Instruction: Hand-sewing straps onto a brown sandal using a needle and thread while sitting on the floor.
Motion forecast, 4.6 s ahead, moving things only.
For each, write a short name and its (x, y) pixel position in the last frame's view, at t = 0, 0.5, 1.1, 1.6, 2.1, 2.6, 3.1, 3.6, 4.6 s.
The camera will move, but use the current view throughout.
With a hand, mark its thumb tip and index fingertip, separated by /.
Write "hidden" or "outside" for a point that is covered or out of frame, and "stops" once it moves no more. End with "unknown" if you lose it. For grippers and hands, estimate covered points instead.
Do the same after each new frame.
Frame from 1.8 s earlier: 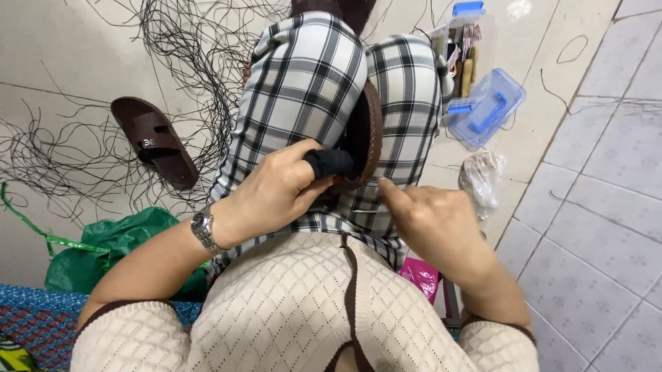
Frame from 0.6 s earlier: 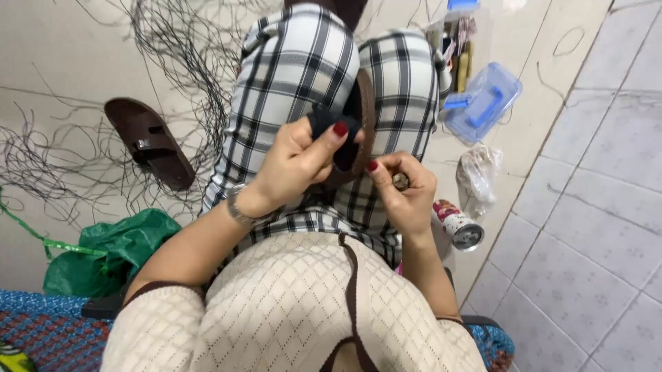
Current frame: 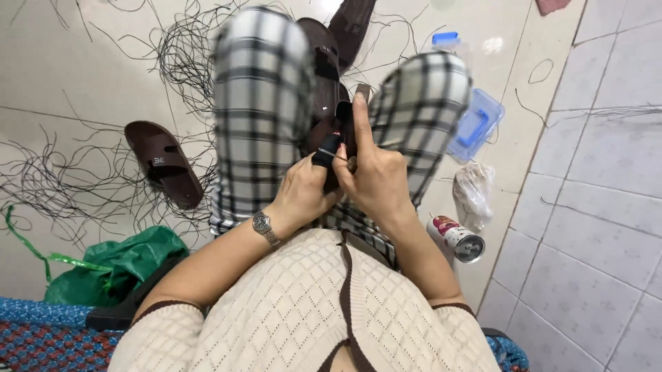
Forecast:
brown sandal with stitched sole: (343, 134) (352, 134) (352, 134) (352, 134) (352, 134) (352, 134) (349, 146) (347, 147) (350, 152)
wooden-handled sewing awl: (352, 163) (358, 264) (412, 182) (447, 173) (372, 227) (364, 209) (398, 182) (389, 185) (382, 191)
left hand: (338, 191)/(331, 165) (314, 198)/(328, 151) (48, 151)/(29, 147) (321, 207)/(317, 229) (358, 246)/(348, 268) (360, 264)/(383, 201) (331, 135)/(340, 129) (346, 143)/(342, 134) (360, 141)/(359, 124)
right hand: (344, 148)/(355, 94) (332, 263)/(326, 262) (414, 189)/(420, 183) (434, 180)/(434, 159) (354, 225)/(349, 222) (353, 202)/(347, 194) (389, 191)/(369, 165) (382, 192)/(363, 171) (387, 203)/(370, 173)

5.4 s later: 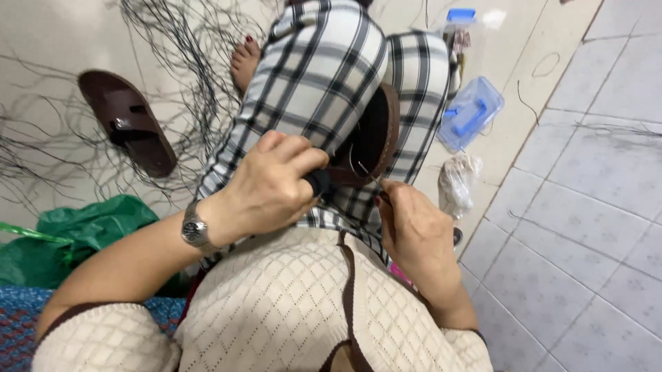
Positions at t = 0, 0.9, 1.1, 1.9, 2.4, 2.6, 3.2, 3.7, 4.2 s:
wooden-handled sewing awl: (385, 196) (392, 199) (404, 201) (451, 209) (371, 223) (527, 227) (399, 202) (407, 220) (408, 193)
black sewing thread: (359, 166) hidden hidden (394, 193) (352, 192) (351, 186) (347, 164) hidden hidden
left hand: (323, 184)/(303, 187) (344, 178)/(344, 175) (341, 171)/(357, 168) (360, 177)/(360, 159) (328, 208)/(339, 196) (126, 26)/outside (330, 191)/(305, 204) (360, 147)/(355, 169) unknown
right hand: (380, 197)/(383, 187) (389, 204)/(387, 181) (416, 236)/(407, 204) (425, 210)/(428, 220) (347, 196)/(344, 196) (603, 242)/(587, 213) (367, 188)/(372, 190) (368, 206)/(367, 207) (400, 199)/(387, 173)

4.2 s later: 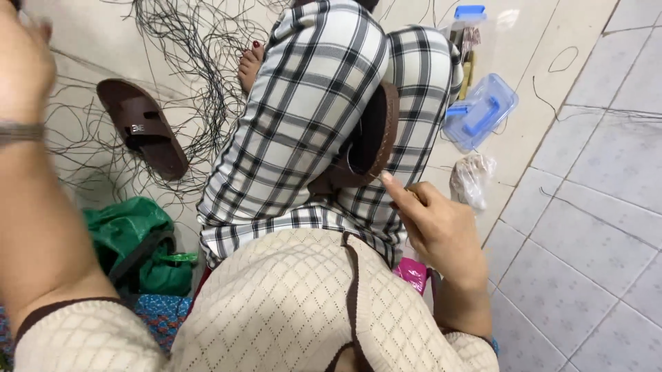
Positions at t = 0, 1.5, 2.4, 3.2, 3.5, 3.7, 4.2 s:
brown sandal with stitched sole: (368, 139) (366, 152) (380, 127) (377, 134) (379, 133) (384, 130) (373, 118)
wooden-handled sewing awl: (408, 193) (392, 178) (392, 182) (425, 216) (422, 214) (453, 203) hidden
black sewing thread: hidden hidden (365, 153) (384, 194) (380, 188) (402, 191) (351, 162)
right hand: (400, 199)/(386, 173) (393, 196)/(387, 166) (395, 188)/(393, 174) (393, 213)/(397, 206) (390, 211)/(392, 202) (423, 203)/(428, 213) (364, 183)/(363, 183)

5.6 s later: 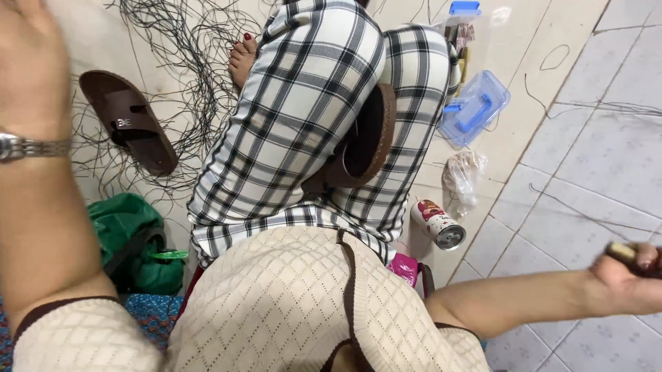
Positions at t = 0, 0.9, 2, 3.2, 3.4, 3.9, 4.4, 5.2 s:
brown sandal with stitched sole: (365, 139) (365, 139) (357, 155) (373, 136) (373, 136) (374, 142) (377, 142) (374, 136)
wooden-handled sewing awl: (626, 254) (407, 192) (413, 198) (397, 191) (394, 188) (392, 195) (435, 219) (422, 220)
black sewing thread: (574, 212) hidden hidden (351, 158) (357, 164) (370, 179) (382, 193) (381, 201)
left hand: outside/(31, 20) (368, 127)/(359, 156) (371, 143)/(374, 124) (324, 162)/(313, 170) (330, 223)/(361, 183) (355, 184)/(347, 184) (358, 185)/(365, 153) (368, 183)/(365, 169)
right hand: outside (378, 173)/(377, 184) (405, 201)/(386, 162) (393, 192)/(397, 175) (395, 192)/(393, 176) (394, 196)/(383, 179) (396, 220)/(398, 217) (387, 218)/(390, 207)

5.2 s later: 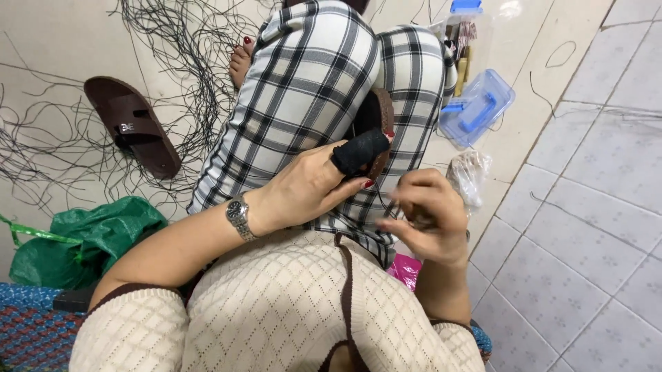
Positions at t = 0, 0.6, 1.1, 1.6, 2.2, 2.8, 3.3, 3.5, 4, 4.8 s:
brown sandal with stitched sole: (372, 132) (368, 143) (368, 143) (368, 143) (362, 134) (373, 119) (373, 119) (373, 119) (373, 119) (360, 142)
wooden-handled sewing awl: (422, 218) (436, 207) (440, 203) (586, 213) (398, 150) (416, 181) (404, 180) (405, 183) (412, 182) (426, 181)
black sewing thread: (381, 198) (354, 171) (359, 166) (504, 186) hidden hidden hidden hidden hidden hidden
left hand: (367, 181)/(364, 167) (330, 159)/(330, 148) (328, 174)/(338, 165) (92, 43)/(71, 51) (325, 204)/(319, 198) (355, 153)/(333, 152) (345, 121)/(324, 147) (351, 123)/(323, 148) (104, 9)/(88, 16) (384, 127)/(386, 100)
right hand: (386, 216)/(389, 205) (419, 217)/(407, 189) (417, 208)/(408, 206) (653, 209)/outside (391, 125)/(397, 79) (381, 163)/(385, 157) (379, 160)/(378, 168) (377, 163)/(375, 168) (411, 200)/(400, 173) (413, 194)/(396, 150)

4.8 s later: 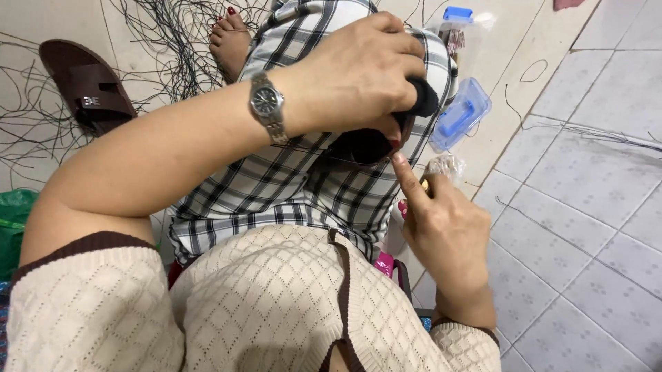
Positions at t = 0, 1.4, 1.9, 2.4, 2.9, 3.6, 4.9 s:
brown sandal with stitched sole: (367, 143) (389, 126) (389, 126) (390, 128) (388, 126) (380, 123) (380, 123)
wooden-handled sewing awl: (425, 185) (395, 179) (396, 177) (412, 187) (428, 197) (404, 203) (406, 186)
black sewing thread: hidden hidden (364, 171) (376, 176) (385, 180) (360, 174) hidden
left hand: (389, 129)/(394, 102) (361, 182)/(358, 172) (339, 170)/(366, 155) (357, 181)/(369, 167) (371, 168)/(370, 145) (344, 189)/(335, 188) (369, 145)/(326, 154)
right hand: (410, 197)/(399, 152) (397, 187)/(395, 170) (399, 182)/(397, 171) (418, 195)/(396, 172) (389, 197)/(394, 190) (374, 192)/(372, 177) (383, 163)/(379, 174)

